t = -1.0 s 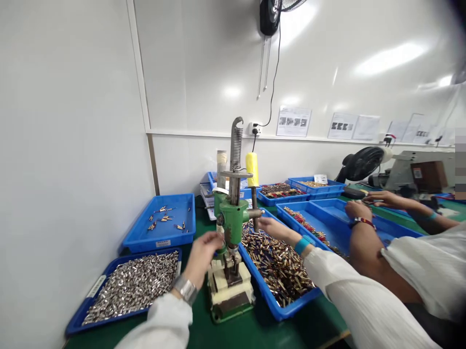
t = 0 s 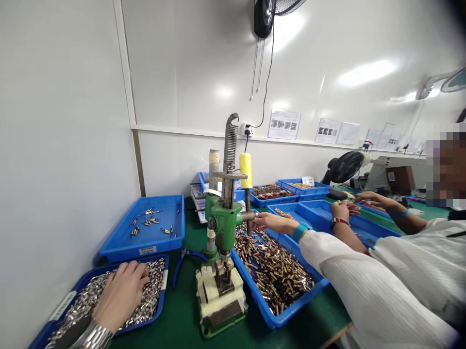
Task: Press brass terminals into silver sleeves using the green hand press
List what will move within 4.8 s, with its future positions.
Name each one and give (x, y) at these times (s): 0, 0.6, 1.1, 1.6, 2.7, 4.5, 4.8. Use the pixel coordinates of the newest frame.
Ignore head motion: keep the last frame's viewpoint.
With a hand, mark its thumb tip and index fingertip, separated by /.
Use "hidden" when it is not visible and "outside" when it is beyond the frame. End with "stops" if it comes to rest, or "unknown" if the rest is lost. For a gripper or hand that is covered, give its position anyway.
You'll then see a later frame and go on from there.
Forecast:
brass terminal: (256, 219) (245, 275) (223, 260) (224, 261) (225, 260) hidden hidden
silver sleeve: hidden (202, 245) (217, 252) (218, 257) (222, 261) hidden hidden
brass terminal: hidden hidden hidden hidden hidden (253, 232) (262, 256)
left hand: (144, 277)/(146, 280) (199, 246)/(201, 247) (217, 249)/(217, 258) (222, 253)/(226, 257) (225, 262)/(226, 263) (148, 270)/(147, 274) (175, 252)/(177, 260)
right hand: (250, 220)/(251, 228) (244, 271)/(239, 276) (223, 263)/(226, 269) (224, 277)/(225, 263) (255, 127)/(247, 144) (251, 232)/(258, 232) (258, 254)/(261, 260)

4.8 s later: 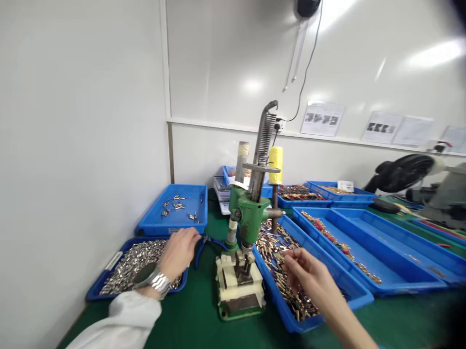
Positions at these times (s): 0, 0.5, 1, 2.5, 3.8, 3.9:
yellow-handled press lever: (276, 166) (276, 166) (276, 166) (295, 167) (275, 165) (275, 165)
brass terminal: (285, 254) (245, 252) (245, 254) (245, 252) hidden hidden
silver sleeve: (199, 236) (235, 242) (241, 248) (242, 250) hidden hidden
left hand: (199, 235)/(199, 242) (232, 242)/(238, 245) (242, 247)/(241, 249) (244, 252)/(245, 255) (175, 252)/(176, 256) (174, 250)/(174, 254)
right hand: (282, 252)/(283, 258) (247, 253)/(247, 257) (244, 262)/(244, 259) (335, 139)/(307, 146) (265, 256)/(258, 255) (255, 256)/(250, 257)

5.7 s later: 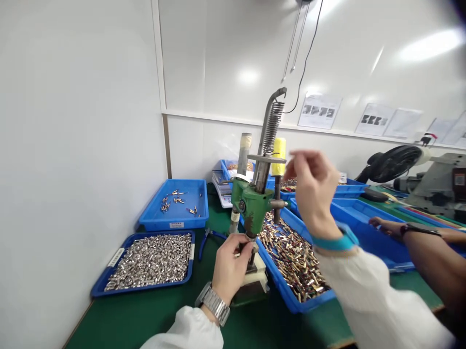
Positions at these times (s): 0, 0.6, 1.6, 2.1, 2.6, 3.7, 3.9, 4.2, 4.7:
yellow-handled press lever: (279, 157) (299, 156) (279, 157) stops
brass terminal: hidden hidden hidden hidden hidden hidden hidden (287, 216) (248, 246)
left hand: (252, 243)/(252, 246) (251, 243)/(251, 245) (183, 235)/(183, 230) (172, 248)/(176, 247) (167, 243)/(168, 240) (232, 238)/(238, 240) (230, 238)/(237, 239) (229, 240)/(236, 240) (237, 237)/(239, 240)
right hand: (298, 157)/(289, 154) (324, 126)/(295, 133) (262, 239)/(267, 236) (275, 222)/(278, 226) (286, 219)/(280, 222) (260, 234)/(257, 238) (274, 219)/(269, 223) (286, 222)/(287, 219) (250, 246)/(249, 244)

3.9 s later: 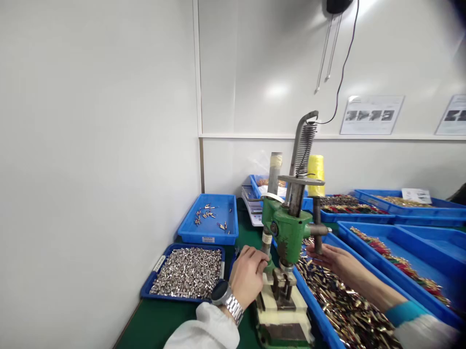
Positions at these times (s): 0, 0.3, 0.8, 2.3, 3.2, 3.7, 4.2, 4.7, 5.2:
brass terminal: hidden (332, 244) (283, 275) (288, 269) (287, 267) hidden hidden hidden hidden
silver sleeve: (267, 260) (266, 260) (273, 263) (284, 267) (284, 265) hidden hidden hidden hidden
silver sleeve: hidden hidden hidden hidden hidden hidden hidden (231, 244) (266, 253)
left hand: (262, 261)/(269, 263) (261, 264)/(269, 265) (269, 262)/(272, 265) (288, 270)/(287, 271) (283, 260)/(282, 261) (219, 248)/(218, 244) (209, 260)/(208, 267) (231, 245)/(230, 253) (264, 255)/(266, 254)
right hand: (315, 246)/(309, 249) (332, 251)/(333, 248) (285, 275)/(284, 272) (306, 140)/(309, 152) (318, 253)/(322, 253) unknown

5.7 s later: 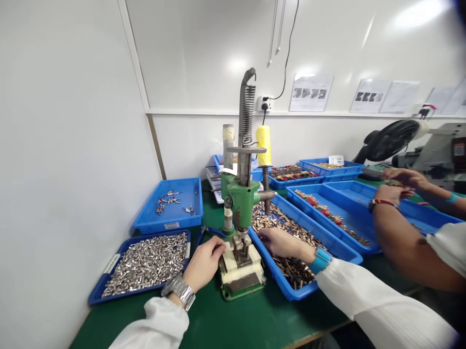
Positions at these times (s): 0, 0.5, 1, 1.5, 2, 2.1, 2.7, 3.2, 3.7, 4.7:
yellow-handled press lever: (264, 145) (264, 145) (264, 145) (264, 145) (264, 145) (264, 145) (264, 145) (263, 148) (282, 145) (264, 145)
brass terminal: hidden (273, 220) (249, 240) (240, 234) (242, 238) (243, 237) (245, 236) (244, 235) (243, 233) hidden
silver sleeve: (224, 245) (212, 228) (229, 226) (234, 227) (238, 233) (238, 232) (242, 234) (241, 233) (239, 232) hidden
left hand: (224, 245)/(227, 250) (213, 228)/(214, 229) (227, 229)/(231, 227) (233, 228)/(235, 227) (242, 233)/(242, 233) (244, 232)/(245, 232) (242, 237)/(245, 236) (242, 238)/(246, 236) (241, 237)/(243, 237) (180, 243)/(183, 241)
right hand: (265, 245)/(257, 242) (275, 223)/(272, 221) (249, 248)/(248, 236) (240, 237)/(243, 236) (248, 247)/(241, 240) (250, 249)/(242, 238) (277, 170)/(269, 164) (251, 117)/(252, 128) (294, 107)/(279, 117) unknown

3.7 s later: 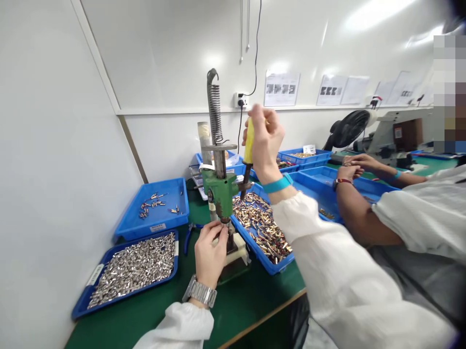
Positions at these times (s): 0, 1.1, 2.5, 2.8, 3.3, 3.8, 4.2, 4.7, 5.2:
yellow-handled press lever: (250, 142) (239, 143) stops
brass terminal: hidden hidden hidden hidden (267, 197) (224, 228) stops
silver sleeve: hidden hidden (205, 226) (206, 229) (207, 249) (207, 252) (219, 223) (222, 227) (223, 227)
left hand: (224, 230)/(227, 229) (167, 245)/(170, 243) (201, 227)/(207, 226) (201, 230)/(208, 230) (204, 250)/(205, 251) (203, 251)/(209, 253) (217, 222)/(219, 222) (224, 224)/(223, 227) (225, 228)/(226, 229)

